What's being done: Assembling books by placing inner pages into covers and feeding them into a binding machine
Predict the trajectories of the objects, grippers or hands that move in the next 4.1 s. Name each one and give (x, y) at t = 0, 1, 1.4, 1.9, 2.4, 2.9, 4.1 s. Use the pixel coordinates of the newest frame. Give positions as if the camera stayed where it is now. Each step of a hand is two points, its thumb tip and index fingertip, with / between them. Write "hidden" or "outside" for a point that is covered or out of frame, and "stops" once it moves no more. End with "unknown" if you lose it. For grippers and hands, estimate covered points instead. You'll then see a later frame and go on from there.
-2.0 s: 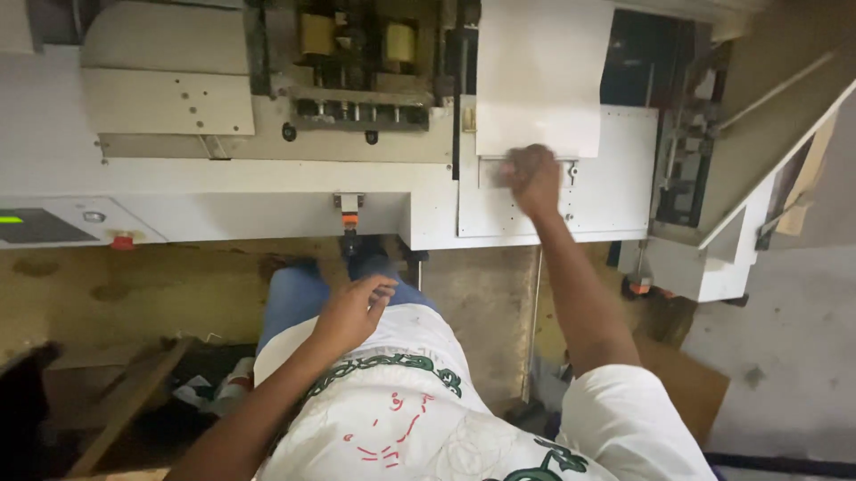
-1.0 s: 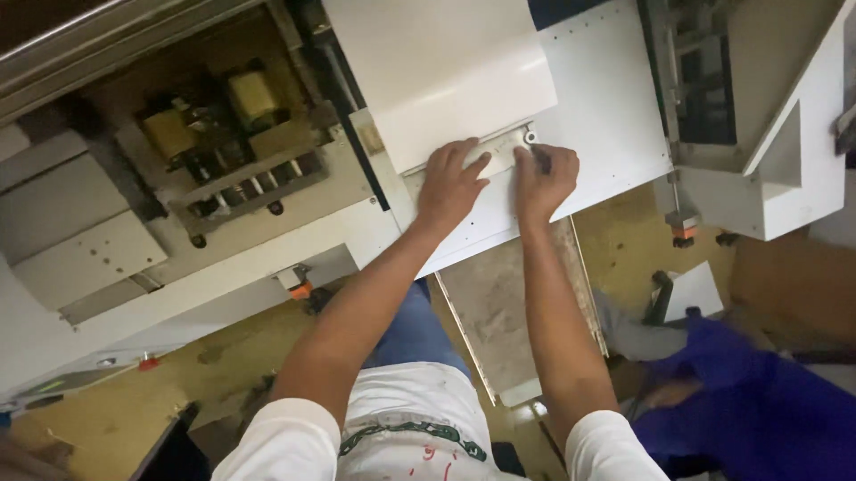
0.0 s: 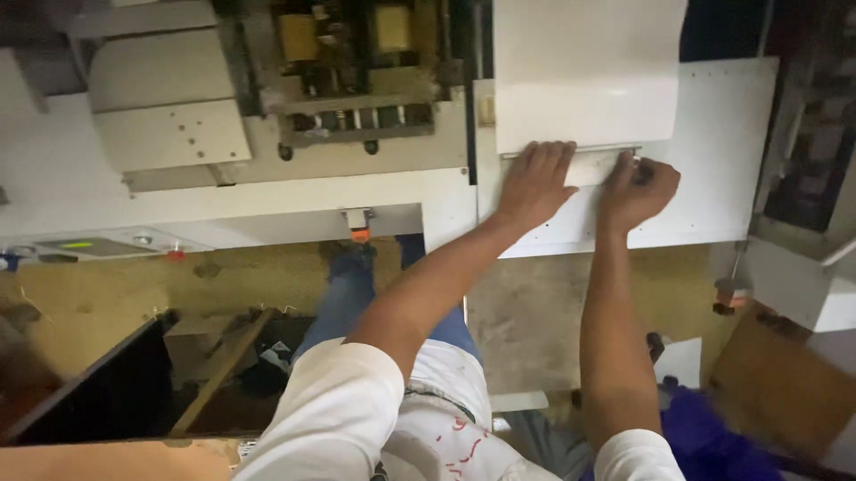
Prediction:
block of white printed inner pages: hidden outside outside outside outside (97, 224) (2, 59)
left hand: (574, 189)/(572, 145) outside outside outside (7, 446)/(18, 431) (60, 239)/(18, 220) outside
right hand: (623, 155)/(640, 163) outside outside outside outside/(4, 344) (122, 241)/(127, 221) (131, 83)/(138, 98)

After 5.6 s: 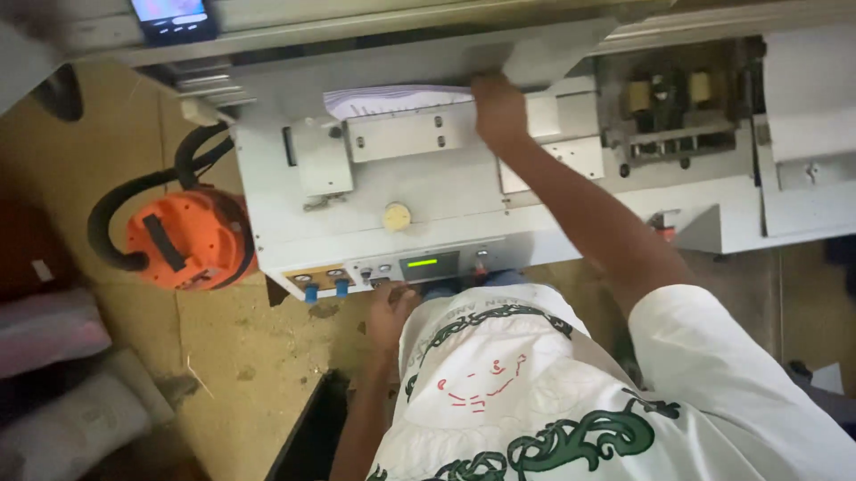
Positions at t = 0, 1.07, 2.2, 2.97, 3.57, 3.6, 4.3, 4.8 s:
block of white printed inner pages: (401, 99) outside stops
left hand: (410, 293)/(407, 286) (538, 340)/(537, 338) (564, 350)/(560, 352) (531, 315)/(539, 301) (496, 438)/(482, 408) (499, 436)/(484, 408) outside (558, 465)/outside
right hand: (492, 103)/(477, 89) (619, 260)/(615, 259) (535, 68)/(536, 61) (542, 281)/(533, 277) outside/(485, 477) outside outside outside

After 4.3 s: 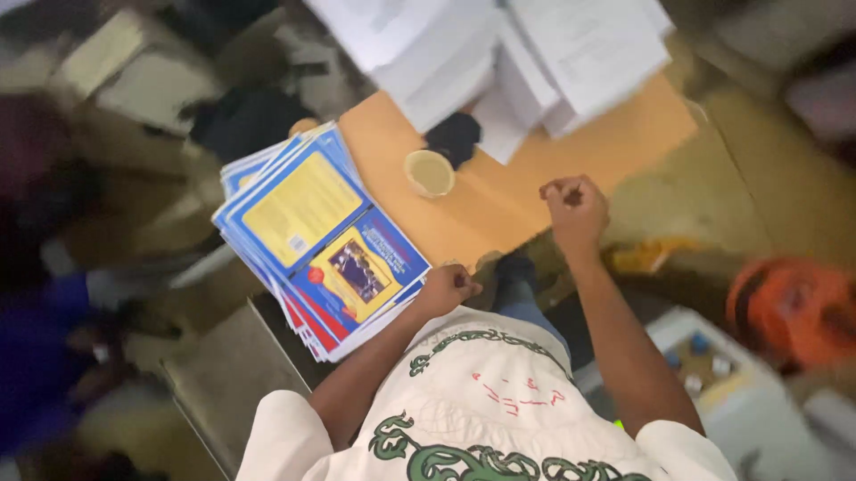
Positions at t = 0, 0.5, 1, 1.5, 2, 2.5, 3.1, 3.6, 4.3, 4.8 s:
blue and yellow book cover with white inside: (329, 240) (359, 249) (348, 248) (351, 326) (392, 396) outside outside outside outside outside
left hand: (473, 286)/(468, 285) (400, 301)/(389, 282) (423, 308)/(394, 283) (383, 391)/(364, 410) (423, 434)/(427, 427) outside outside outside outside outside
right hand: (545, 190)/(557, 204) (452, 276)/(455, 263) (431, 269)/(425, 268) (433, 313)/(428, 314) (466, 400)/(449, 399) outside/(347, 480) (318, 433)/(314, 406) outside/(313, 476) outside outside

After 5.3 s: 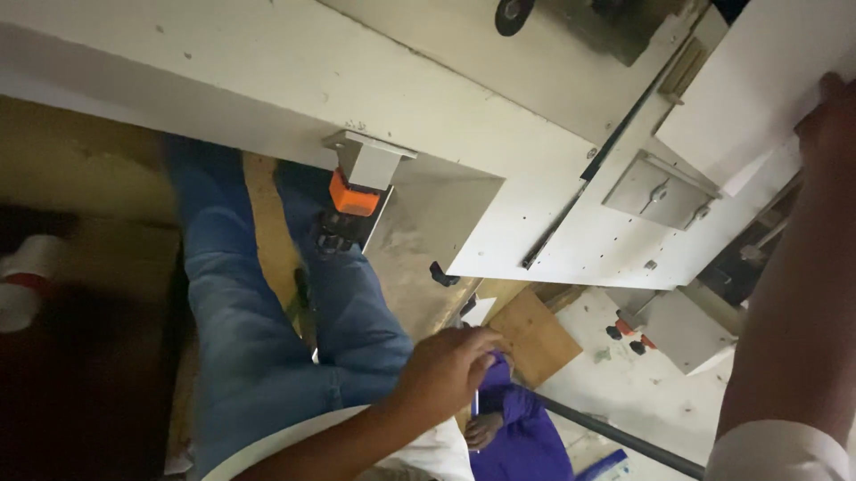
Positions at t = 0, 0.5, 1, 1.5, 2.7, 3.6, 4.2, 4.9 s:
blue and yellow book cover with white inside: (756, 80) (748, 91) (830, 94) (827, 53) stops
left hand: (488, 362)/(504, 342) (495, 356)/(506, 335) (454, 430)/(463, 405) outside outside outside outside outside
right hand: (807, 122)/(821, 95) (822, 82)/(839, 61) (677, 193)/(688, 177) (358, 454)/(353, 421) outside outside outside outside

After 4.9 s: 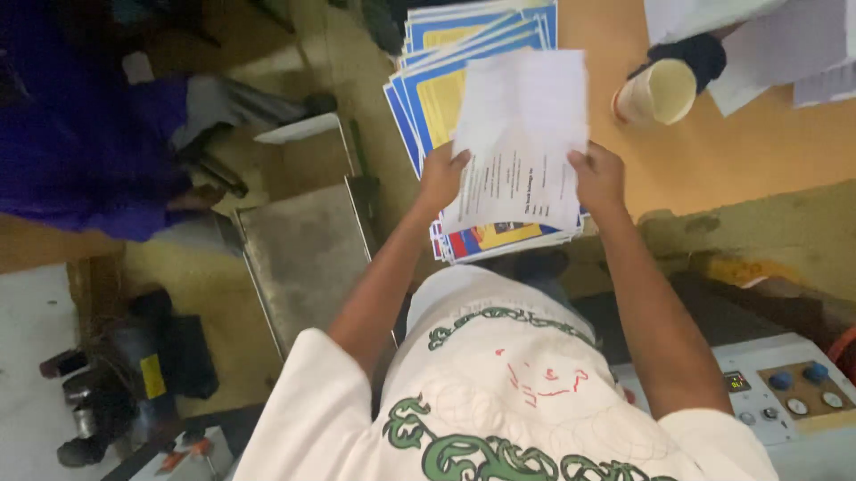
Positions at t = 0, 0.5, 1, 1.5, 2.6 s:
block of white printed inner pages: (519, 140) (521, 174) (528, 169) (518, 171) outside
left hand: (468, 149)/(464, 142) (461, 177)/(451, 153) (480, 170)/(466, 156) (471, 170)/(469, 158) outside
right hand: (568, 149)/(571, 151) (564, 181)/(580, 166) (559, 182)/(579, 176) (580, 189)/(591, 180) outside

